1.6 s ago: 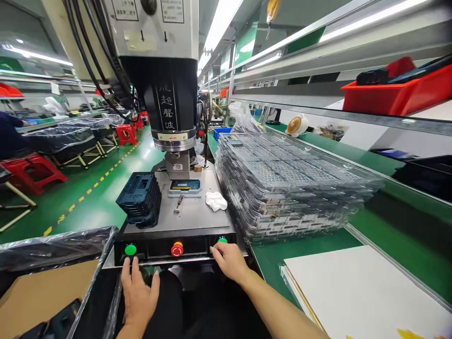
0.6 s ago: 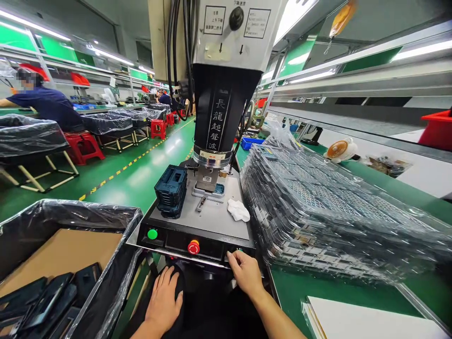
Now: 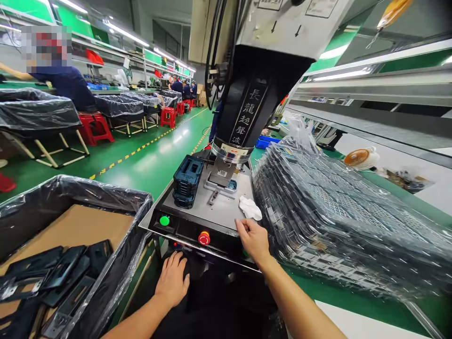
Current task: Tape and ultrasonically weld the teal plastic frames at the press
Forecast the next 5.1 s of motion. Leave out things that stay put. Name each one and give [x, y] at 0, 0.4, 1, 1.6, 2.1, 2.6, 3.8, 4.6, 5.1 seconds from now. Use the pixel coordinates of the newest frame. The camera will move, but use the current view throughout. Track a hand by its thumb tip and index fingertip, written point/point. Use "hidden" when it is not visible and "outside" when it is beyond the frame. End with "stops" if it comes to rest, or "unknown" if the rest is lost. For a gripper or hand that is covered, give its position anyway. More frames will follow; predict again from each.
teal plastic frame: [224, 184] [224, 184] [227, 179] [224, 200] [206, 287] [205, 297] [203, 288] [199, 293] [201, 292]
left hand: [184, 274]/[186, 260] [185, 271]/[187, 258] [186, 269]/[187, 257] [186, 274]/[186, 259] [190, 277]/[189, 266] [198, 285]/[192, 288] [191, 260]/[191, 261] [197, 275]/[187, 269] [196, 279]/[192, 264]
right hand: [237, 219]/[238, 229] [227, 190]/[231, 189] [232, 185]/[232, 184] [234, 210]/[236, 207] [216, 280]/[216, 278] [213, 285]/[217, 285] [219, 270]/[212, 273] [213, 277]/[207, 281] [216, 273]/[210, 277]

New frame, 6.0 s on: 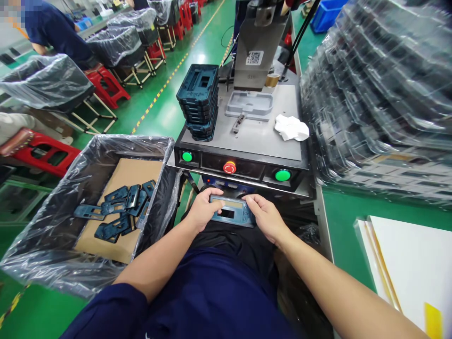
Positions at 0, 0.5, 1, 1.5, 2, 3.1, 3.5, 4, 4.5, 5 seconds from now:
teal plastic frame: [232, 211] [232, 211] [232, 211] [232, 211] [232, 211] [233, 211] [234, 207] [236, 213] [235, 217] [235, 219]
right hand: [246, 197]/[241, 201] [246, 197]/[241, 201] [246, 198]/[241, 201] [247, 198]/[241, 201] [246, 197]/[242, 201] [237, 210]/[232, 207] [239, 209]/[232, 211] [243, 210]/[239, 217] [247, 207]/[241, 213] [261, 199]/[264, 184]

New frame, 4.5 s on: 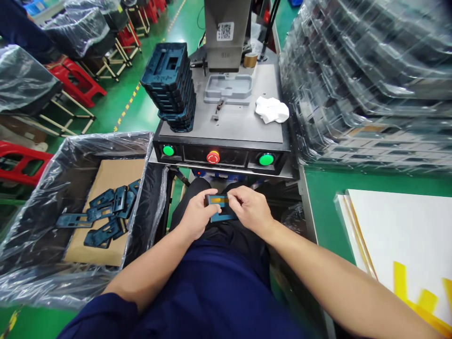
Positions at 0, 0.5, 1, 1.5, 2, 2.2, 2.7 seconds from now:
teal plastic frame: [222, 207] [222, 209] [215, 207] [215, 207] [218, 216] [217, 212] [212, 204]
left hand: [221, 207]/[217, 192] [208, 208]/[210, 192] [198, 208]/[203, 191] [198, 207]/[203, 191] [215, 214]/[218, 197] [215, 213]/[218, 196] [202, 205]/[203, 188]
right hand: [232, 196]/[228, 202] [246, 186]/[249, 171] [238, 185]/[234, 182] [235, 188]/[231, 185] [220, 205]/[218, 202] [226, 201]/[219, 200] [221, 215]/[216, 191]

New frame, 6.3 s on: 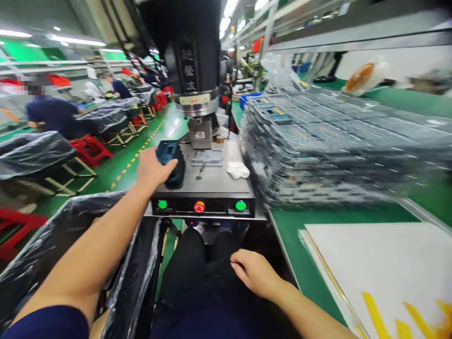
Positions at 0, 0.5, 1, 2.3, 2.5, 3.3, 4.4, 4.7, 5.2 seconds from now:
teal plastic frame: [167, 151] [172, 192] [179, 241] [200, 263] [203, 261] [203, 256] [206, 183] [209, 158] [207, 154]
yellow tape strip: [375, 315] [375, 315] [378, 330] [201, 242] [196, 250] [195, 252] [198, 188] [204, 161] [202, 157]
right hand: [234, 262]/[232, 268] [244, 256]/[240, 251] [366, 306]/[364, 289] [210, 246]/[211, 245] [204, 262]/[202, 260] [197, 271]/[198, 268] [216, 198]/[214, 176] [217, 166]/[216, 151] [214, 159]/[212, 154]

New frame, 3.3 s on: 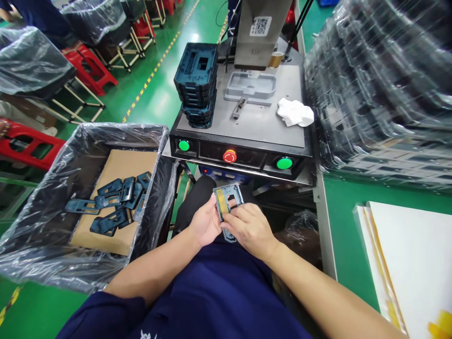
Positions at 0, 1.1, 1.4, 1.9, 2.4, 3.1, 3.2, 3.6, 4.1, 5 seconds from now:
teal plastic frame: [230, 209] [253, 123] [260, 84] [254, 79] stops
yellow tape strip: [222, 204] [241, 128] [250, 88] [246, 84] [247, 83] [248, 82] [248, 82] [248, 82] hidden hidden
left hand: [216, 194]/[233, 195] [214, 192]/[213, 192] [213, 195]/[213, 193] [213, 191]/[215, 192] [214, 192]/[215, 192] [201, 180]/[199, 174] [197, 171]/[192, 160] [202, 162]/[191, 145] [212, 183]/[207, 169] [220, 198]/[220, 188]
right hand: [223, 222]/[223, 218] [263, 148]/[268, 114] [269, 101]/[274, 73] [265, 89]/[261, 81] unknown

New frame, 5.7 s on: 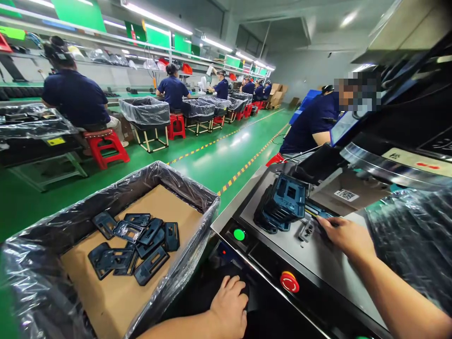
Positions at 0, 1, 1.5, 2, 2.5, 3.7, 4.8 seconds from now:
teal plastic frame: [319, 210] [323, 216] [296, 336] outside outside outside outside
yellow tape strip: [313, 213] [304, 277] outside outside outside [273, 336] [292, 337]
left hand: [250, 318]/[250, 304] [250, 320]/[250, 305] [259, 329]/[247, 283] outside outside/[256, 312] [258, 300]/[251, 294] [255, 297]/[252, 297]
right hand: [315, 218]/[323, 224] [324, 227]/[323, 228] outside outside outside outside/[285, 332] outside

